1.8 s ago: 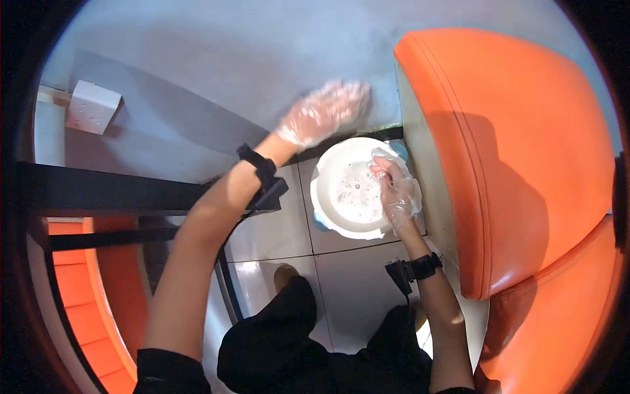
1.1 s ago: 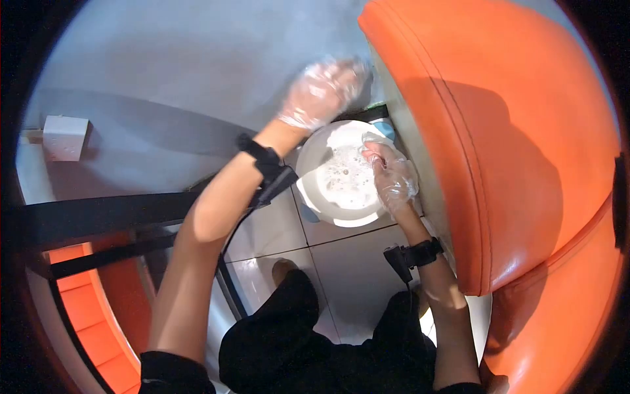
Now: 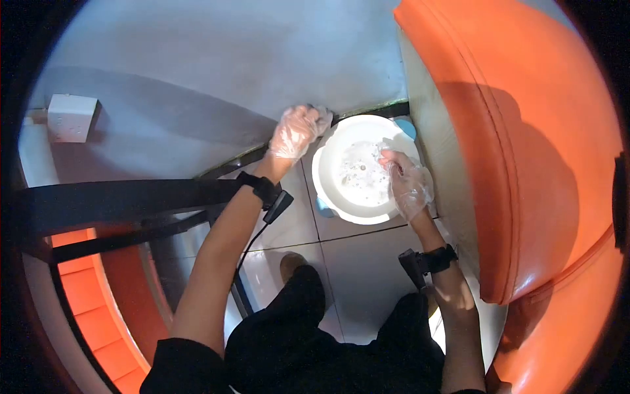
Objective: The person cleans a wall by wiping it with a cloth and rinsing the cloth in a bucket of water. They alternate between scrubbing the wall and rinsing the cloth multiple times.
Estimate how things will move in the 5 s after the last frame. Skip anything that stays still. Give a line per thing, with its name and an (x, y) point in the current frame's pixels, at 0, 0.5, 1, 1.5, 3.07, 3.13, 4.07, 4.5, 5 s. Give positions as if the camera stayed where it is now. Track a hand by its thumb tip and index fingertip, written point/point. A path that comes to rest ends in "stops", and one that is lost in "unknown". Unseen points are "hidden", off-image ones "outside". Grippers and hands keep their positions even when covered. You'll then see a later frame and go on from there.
blue-grey striped cleaning cloth: (317, 119) (269, 77) (274, 100) (316, 111) (310, 126) (288, 131) (298, 98) (339, 79) (333, 116)
left hand: (311, 127)/(322, 116) (259, 109)/(247, 89) (261, 110)/(263, 103) (312, 120)/(320, 113) (308, 132)/(312, 124) (288, 135)/(289, 129) (288, 103)/(299, 88) (325, 87)/(340, 75) (324, 127)/(331, 109)
right hand: (390, 164)/(384, 154) (388, 163)/(383, 153) (386, 167)/(381, 160) (383, 169)/(379, 163) (389, 169)/(386, 162) (389, 169)/(387, 161) (392, 167)/(385, 158) (390, 169)/(383, 159) (315, 189)/(309, 180)

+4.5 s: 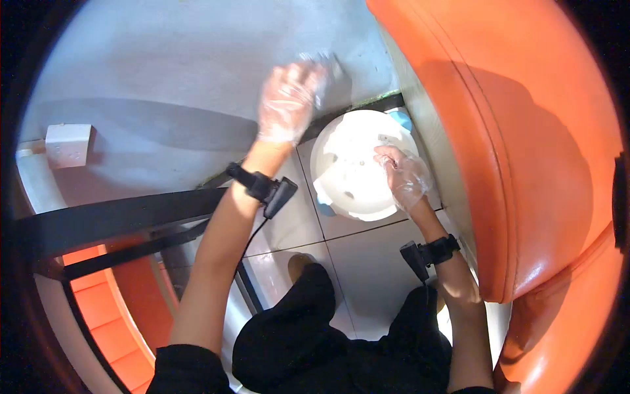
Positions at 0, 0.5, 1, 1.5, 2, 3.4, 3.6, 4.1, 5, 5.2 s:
blue-grey striped cleaning cloth: (317, 76) (319, 114) (324, 101) (332, 84) (345, 85) (390, 74) (391, 92) (404, 88) (393, 71) (399, 75)
left hand: (305, 86)/(317, 72) (311, 126)/(316, 107) (316, 117)/(313, 110) (347, 91)/(325, 73) (360, 87)/(339, 80) (324, 99)/(320, 96) (333, 104)/(331, 101) (337, 103)/(338, 102) (368, 70)/(377, 74) (361, 71)/(371, 74)
right hand: (386, 161)/(378, 152) (301, 188)/(296, 180) (475, 233)/(438, 219) (582, 313)/(584, 286) (580, 238)/(566, 179) (385, 61)/(394, 75) (377, 98)/(387, 96) (387, 99)/(390, 90) (400, 56)/(384, 63) (399, 61)/(391, 74)

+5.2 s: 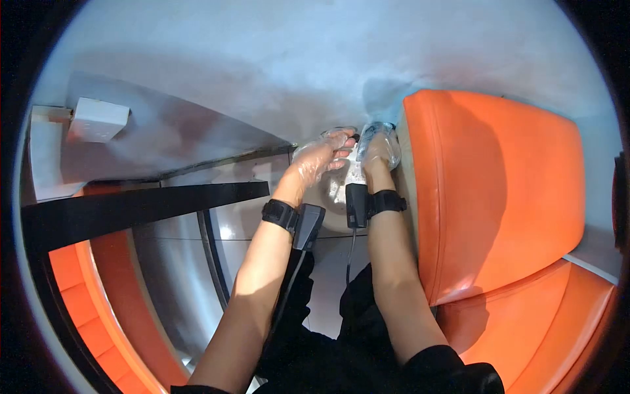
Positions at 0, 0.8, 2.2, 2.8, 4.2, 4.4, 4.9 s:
blue-grey striped cleaning cloth: (377, 138) (370, 133) outside hidden (260, 98) (251, 115) (296, 147)
left hand: (344, 135)/(352, 136) (326, 134)/(337, 135) (225, 99)/(240, 92) (210, 117)/(224, 108) (235, 92)/(262, 80) (242, 96)/(268, 87) (283, 129)/(290, 122)
right hand: (381, 127)/(371, 134) (375, 116)/(375, 120) outside unknown

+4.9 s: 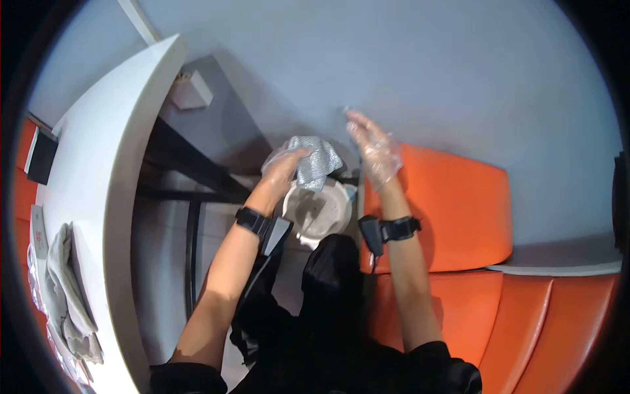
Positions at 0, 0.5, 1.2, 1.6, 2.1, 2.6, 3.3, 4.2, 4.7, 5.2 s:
blue-grey striped cleaning cloth: (313, 161) (312, 199) (317, 220) (326, 198) (336, 174) (338, 170) (341, 162) (327, 158) (330, 153) (336, 145)
left hand: (311, 148)/(312, 146) (316, 210)/(312, 193) (315, 223)/(315, 218) (333, 200)/(328, 191) (335, 171)/(335, 164) (332, 163)/(328, 143) (337, 152)/(331, 140) (319, 137)/(338, 145) (313, 137)/(334, 142) (321, 132)/(335, 133)
right hand: (348, 128)/(348, 117) (336, 131)/(330, 126) (339, 133)/(335, 129) (334, 152)/(337, 142) (327, 158)/(332, 147) (334, 160)/(331, 151) (327, 155)/(334, 162) (336, 143)/(331, 135) (327, 153)/(346, 127) (331, 155)/(366, 109)

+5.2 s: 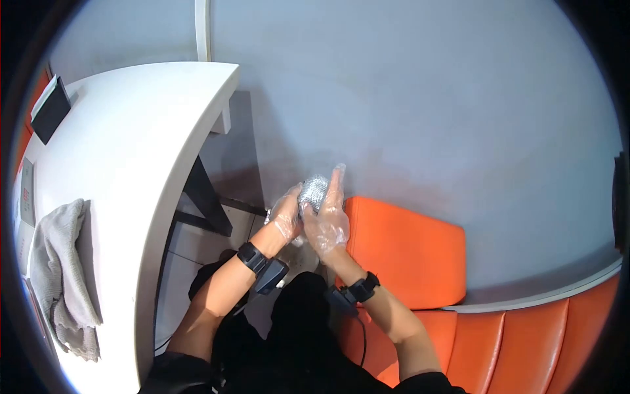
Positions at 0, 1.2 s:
blue-grey striped cleaning cloth: (313, 195) (336, 106)
right hand: (309, 203)/(340, 171) (357, 116)/(327, 100)

